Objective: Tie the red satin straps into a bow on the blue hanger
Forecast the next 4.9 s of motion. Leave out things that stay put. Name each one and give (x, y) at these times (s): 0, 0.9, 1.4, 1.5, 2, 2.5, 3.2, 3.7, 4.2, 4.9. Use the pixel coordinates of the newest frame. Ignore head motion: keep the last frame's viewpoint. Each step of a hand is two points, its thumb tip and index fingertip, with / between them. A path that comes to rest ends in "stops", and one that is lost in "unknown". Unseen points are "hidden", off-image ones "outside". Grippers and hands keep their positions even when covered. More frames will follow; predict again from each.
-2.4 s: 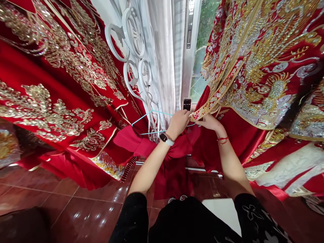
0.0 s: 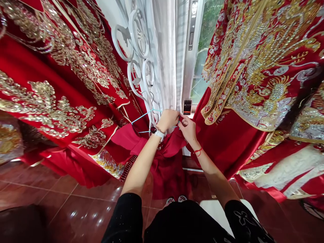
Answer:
red satin dress: (165, 159) (164, 159) (164, 158) (164, 158) (164, 158) (164, 156) (166, 155) (167, 165) (166, 171) (167, 172)
left hand: (177, 117)/(177, 118) (128, 137)/(122, 131) unknown
right hand: (180, 122)/(179, 115) (176, 133)/(178, 122) unknown

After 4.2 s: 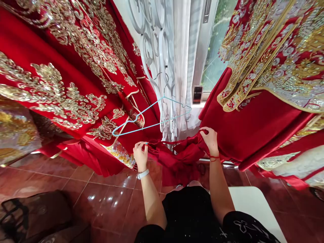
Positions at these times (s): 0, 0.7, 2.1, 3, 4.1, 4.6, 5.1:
light blue wire hanger: (159, 113) (159, 113) (159, 113) (174, 113) (174, 112) stops
left hand: (145, 146)/(147, 144) (144, 149)/(139, 143) (140, 140)/(116, 132) (154, 125)/(147, 108) (150, 125)/(148, 128) (150, 125)/(149, 128) (147, 124)/(148, 123)
right hand: (202, 132)/(199, 130) (205, 131)/(205, 133) (180, 117)/(180, 118) (178, 121)/(177, 121) (223, 109)/(219, 110) (202, 104)/(205, 104) (197, 106)/(196, 103)

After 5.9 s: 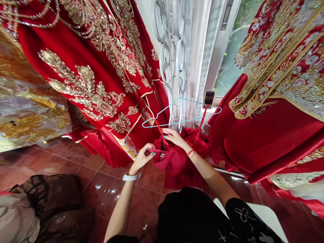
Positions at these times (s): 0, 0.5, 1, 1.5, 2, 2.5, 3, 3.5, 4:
red satin dress: (179, 163) (178, 163) (178, 162) (177, 159) (181, 158) (180, 161) (181, 158) (184, 152) (184, 152)
left hand: (155, 152)/(152, 151) (151, 139)/(150, 145) (148, 141)/(144, 137) (159, 124)/(160, 125) (160, 128)/(157, 123) (159, 126)/(158, 126) (157, 125)/(157, 123) (168, 129)/(170, 125) (208, 147)/(209, 143)
right hand: (163, 138)/(160, 132) (161, 137)/(160, 138) (162, 138)/(160, 139) (161, 138)/(159, 139) (165, 136)/(162, 130) (159, 139)/(161, 139) (170, 135)/(171, 133) (207, 144)/(205, 142) (215, 133)/(215, 129)

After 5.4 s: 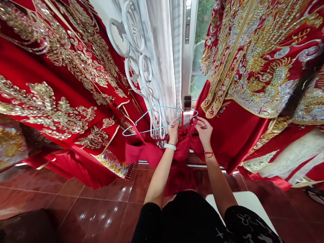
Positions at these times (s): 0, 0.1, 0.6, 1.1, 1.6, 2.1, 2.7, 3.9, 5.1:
red satin dress: (177, 155) (178, 155) (176, 154) (176, 152) (175, 152) (167, 154) (163, 158) (163, 158) (171, 153)
left hand: (179, 120)/(178, 118) (179, 120)/(178, 119) (181, 121)/(181, 120) (181, 129)/(179, 123) (184, 119)/(184, 116) (147, 137)/(148, 133) (126, 144)/(126, 140) (135, 133)/(131, 135) (171, 129)/(172, 121)
right hand: (194, 125)/(196, 119) (198, 122)/(202, 116) (188, 114)/(186, 111) (186, 114)/(182, 112) (184, 115)/(182, 113) (189, 121)/(186, 120) (139, 130)/(139, 129) (141, 134)/(140, 135) (191, 122)/(191, 117)

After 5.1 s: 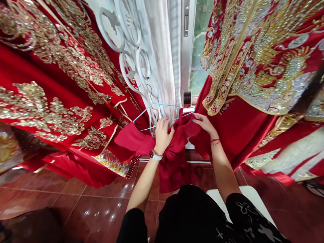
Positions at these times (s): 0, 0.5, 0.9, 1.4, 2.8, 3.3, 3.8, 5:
left hand: (172, 128)/(173, 120) (184, 117)/(183, 113) (186, 117)/(186, 118) (183, 118)/(187, 115) unknown
right hand: (193, 120)/(192, 115) (202, 111)/(202, 112) (192, 107)/(190, 108) (184, 110)/(182, 107) unknown

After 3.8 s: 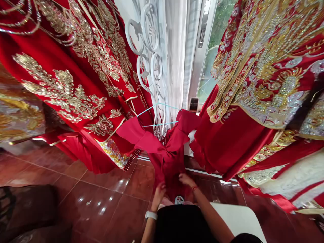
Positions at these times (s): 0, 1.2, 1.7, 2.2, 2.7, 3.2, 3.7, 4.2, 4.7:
red satin dress: (167, 155) (163, 152) (165, 150) (165, 161) (172, 163) (172, 165) (175, 168) (172, 164) (172, 165)
left hand: (167, 187)/(166, 183) (135, 123)/(134, 119) (130, 122)/(132, 114) (133, 136)/(137, 133) (159, 166)/(160, 161) unknown
right hand: (180, 165)/(180, 164) (186, 115)/(182, 114) (198, 115)/(194, 111) (190, 132)/(186, 127) (181, 132)/(176, 129) (184, 133)/(179, 130) (187, 134)/(183, 131) stops

